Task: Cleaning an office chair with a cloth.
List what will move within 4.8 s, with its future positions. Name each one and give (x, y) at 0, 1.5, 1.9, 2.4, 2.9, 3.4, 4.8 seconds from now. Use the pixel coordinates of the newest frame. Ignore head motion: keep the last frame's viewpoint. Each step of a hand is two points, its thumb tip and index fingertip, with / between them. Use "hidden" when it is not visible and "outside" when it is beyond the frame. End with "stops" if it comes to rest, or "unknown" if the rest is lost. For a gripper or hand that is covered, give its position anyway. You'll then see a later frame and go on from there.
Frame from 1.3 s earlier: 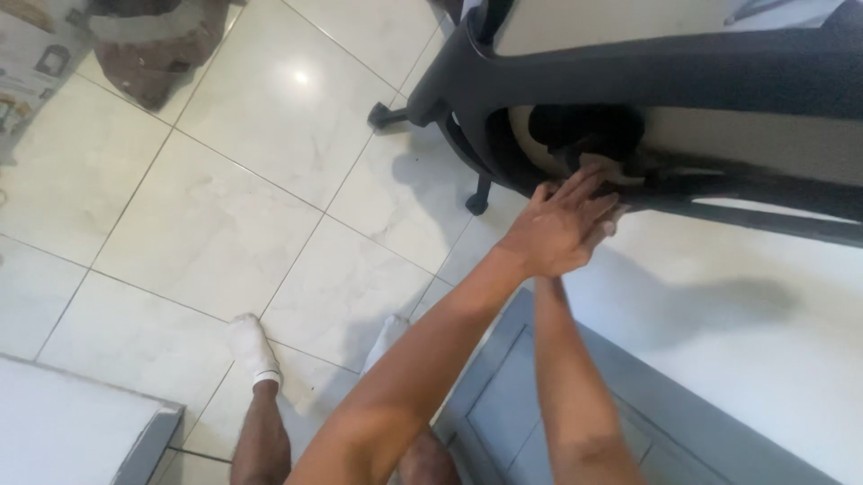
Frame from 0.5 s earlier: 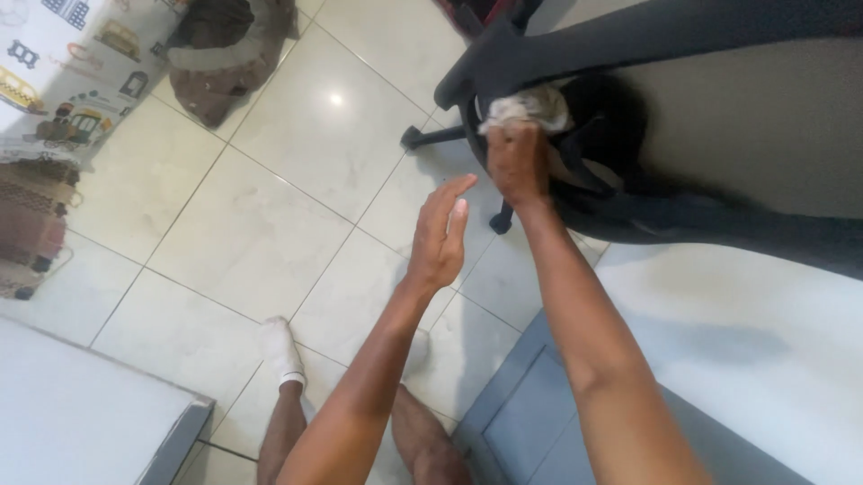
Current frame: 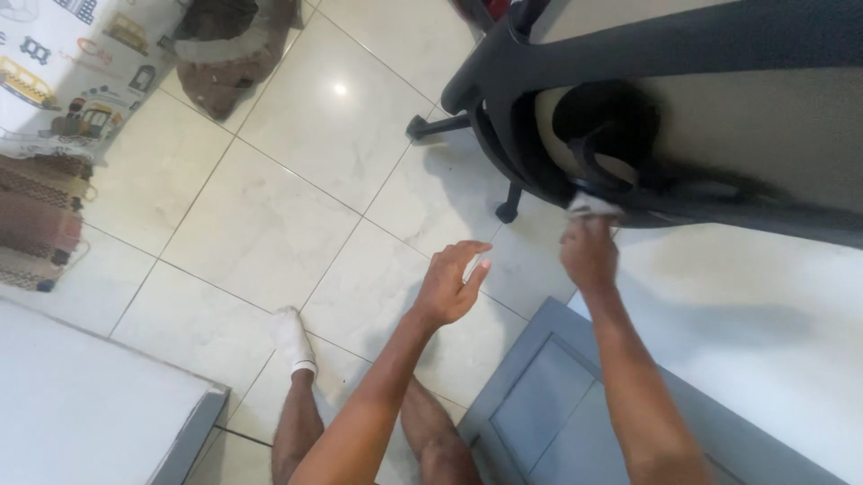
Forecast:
off-white cleaning cloth: (593, 207) outside outside (859, 250) outside (766, 248) (770, 272)
grey and black office chair: (647, 121) outside outside outside outside (794, 175) (733, 191)
left hand: (481, 260)/(484, 244) (816, 468)/(834, 445) outside outside outside outside unknown
right hand: (574, 230)/(579, 223) outside outside (818, 269)/(801, 254) outside (764, 267)/(735, 252) (751, 269)/(772, 269)

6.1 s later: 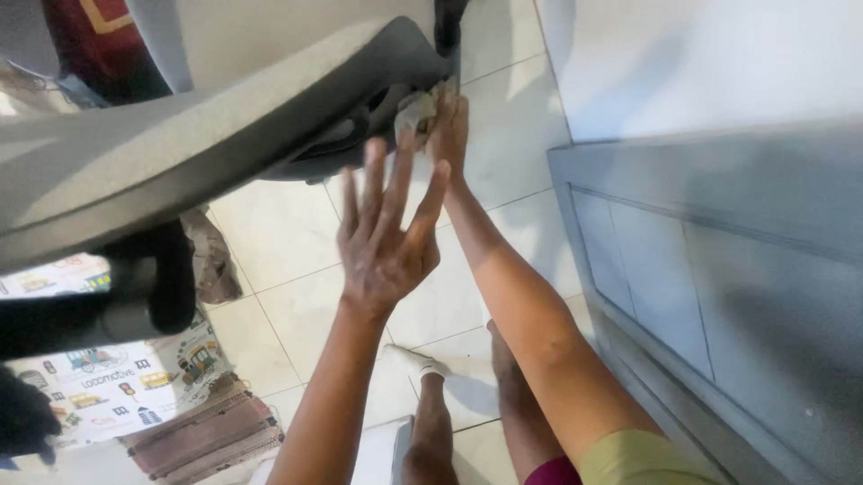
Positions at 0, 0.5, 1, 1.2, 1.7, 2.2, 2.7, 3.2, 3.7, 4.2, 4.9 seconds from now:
off-white cleaning cloth: (418, 116) (431, 109) (232, 209) (198, 120) outside (159, 114) (294, 156) (124, 87) (344, 166) (16, 26) (120, 183)
grey and black office chair: (270, 115) (267, 71) (213, 44) (215, 45) (68, 84) (68, 71) (68, 71) (68, 71) (68, 71) (47, 42) (78, 93)
left hand: (415, 202)/(449, 163) (424, 177)/(411, 129) (270, 277)/(237, 257) (208, 308)/(177, 284) (89, 328)/(70, 297) (115, 258)/(99, 237) (115, 249)/(111, 228) (161, 250)/(159, 231) (156, 256)/(154, 237) (113, 237)/(109, 214) (124, 276)/(118, 252)
right hand: (451, 95)/(438, 101) (440, 93)/(437, 90) (252, 232)/(231, 236) (227, 172)/(211, 170) (63, 190)/(43, 195) (187, 152)/(176, 139) (313, 186)/(309, 170) (156, 120)/(148, 108) (359, 174)/(354, 163) (69, 90)/(56, 71) (107, 155)/(101, 138)

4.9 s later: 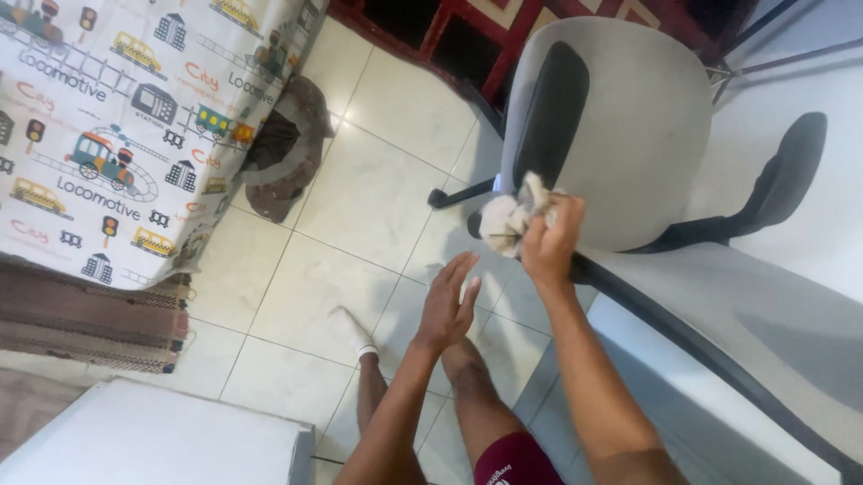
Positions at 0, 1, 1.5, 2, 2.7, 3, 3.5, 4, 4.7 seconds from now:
off-white cleaning cloth: (512, 218) (567, 209) (580, 223) (569, 237) (645, 291) (670, 296) (633, 291) (619, 283) (640, 279)
grey and black office chair: (647, 242) (703, 196) (690, 201) (680, 206) (714, 212) (696, 214) (706, 217) (714, 220) (716, 217)
left hand: (478, 281)/(475, 256) (538, 136)/(540, 138) (535, 186)/(535, 212) (540, 246)/(539, 263) (635, 276)/(617, 274) (635, 277)/(618, 269) (614, 274)/(600, 273) (614, 268)/(597, 276) (615, 275)/(604, 288)
right hand: (537, 208)/(540, 194) (543, 237)/(562, 225) (563, 250)/(578, 241) (570, 260)/(585, 246) (608, 299)/(638, 282) (667, 312)/(675, 310) (621, 311)/(635, 306) (613, 307)/(630, 295) (628, 306)/(647, 286)

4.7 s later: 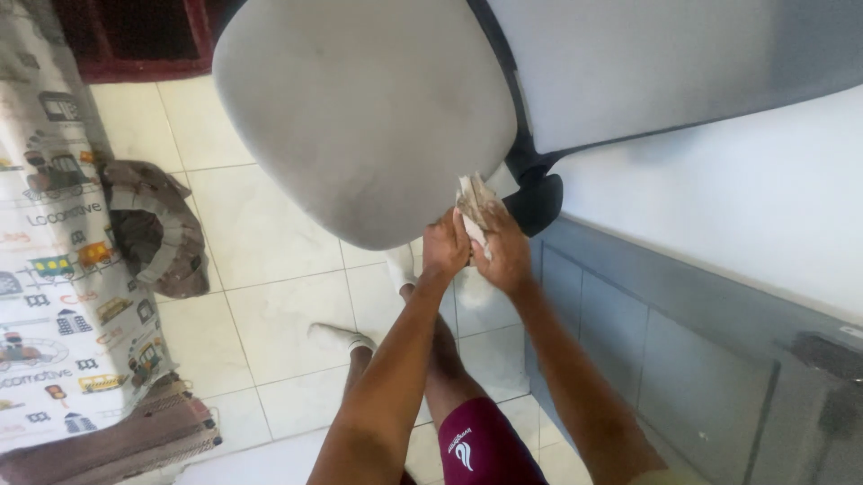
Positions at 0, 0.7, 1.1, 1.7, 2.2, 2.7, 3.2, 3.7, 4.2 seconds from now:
off-white cleaning cloth: (475, 206) (454, 225) (452, 221) (426, 204) (415, 53) outside outside outside outside
grey and black office chair: (512, 94) (495, 92) (488, 71) (471, 57) outside outside outside outside outside
left hand: (457, 210)/(463, 223) (406, 250)/(404, 264) (380, 245)/(387, 258) (362, 245)/(355, 241) outside (145, 4)/outside (182, 46)/(165, 31) (187, 49)/(146, 20) (209, 64)/(154, 45)
right hand: (477, 239)/(483, 210) (454, 262)/(456, 247) (439, 215)/(456, 212) (423, 217)/(435, 218) (438, 24)/(450, 27) (155, 27)/(138, 3) (152, 31)/(147, 10) outside outside

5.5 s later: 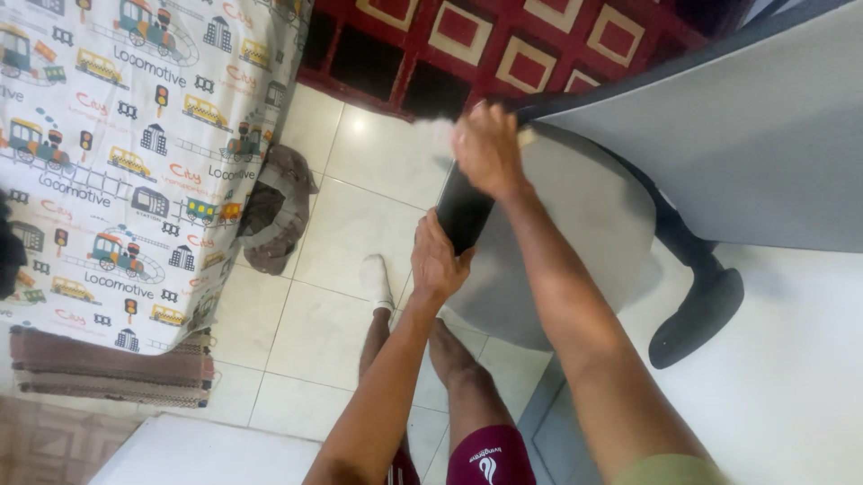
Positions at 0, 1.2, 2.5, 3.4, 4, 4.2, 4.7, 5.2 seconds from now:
off-white cleaning cloth: (452, 132) (454, 174) (439, 210) (432, 214) (456, 249) (462, 325) (431, 238) (397, 279)
grey and black office chair: (627, 175) (614, 171) (586, 166) (573, 173) (565, 185) (562, 184) (538, 198) (532, 195)
left hand: (470, 250)/(434, 210) (474, 287)/(434, 257) (465, 278)/(427, 239) (422, 245)/(441, 232) (444, 260)/(443, 233) (446, 263)/(440, 239) (469, 312)/(455, 294) (469, 322)/(447, 309)
right hand: (452, 135)/(461, 133) (457, 168)/(464, 167) (442, 193)/(445, 192) (438, 227)/(439, 212) (464, 246)/(469, 243) (467, 334)/(474, 331) (415, 234)/(419, 227) (407, 287)/(408, 281)

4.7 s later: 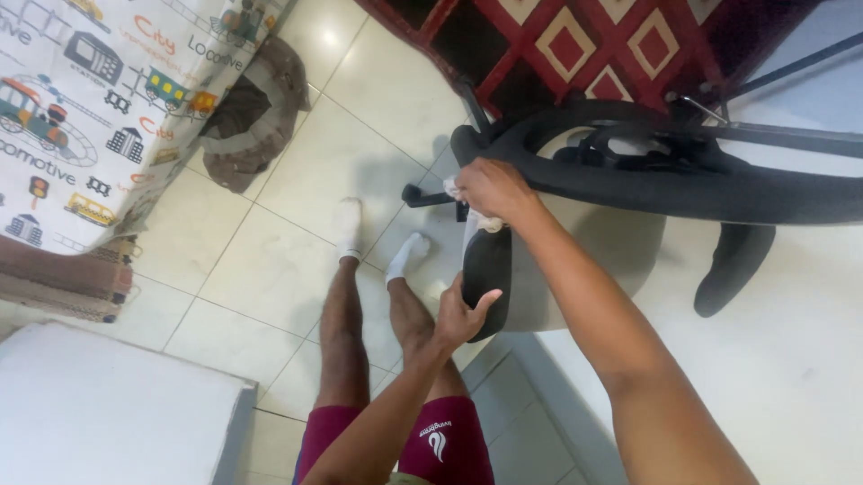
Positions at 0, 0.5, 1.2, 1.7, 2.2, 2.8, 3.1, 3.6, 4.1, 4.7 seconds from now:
off-white cleaning cloth: (472, 205) (423, 239) (589, 167) (489, 140) (494, 159) (444, 191) (427, 202) (463, 139) (440, 256) (457, 210)
grey and black office chair: (607, 195) (595, 187) (609, 190) (583, 169) (584, 190) (575, 210) (604, 229) (575, 224) (581, 266) (544, 267)
left hand: (499, 293)/(481, 270) (494, 303)/(468, 283) (488, 300)/(458, 272) (510, 265)/(473, 196) (505, 279)/(485, 231) (500, 312)/(493, 284) (484, 351)/(488, 316) (418, 329)/(416, 304) (399, 310)/(399, 296) (424, 279)/(423, 255)
right hand: (457, 196)/(461, 189) (434, 251)/(434, 244) (584, 194)/(594, 156) (484, 154)/(495, 150) (491, 167)/(504, 155) (417, 177)/(420, 172) (426, 212)/(428, 204) (464, 146)/(480, 131) (444, 258)/(467, 251) (446, 218)/(460, 202)

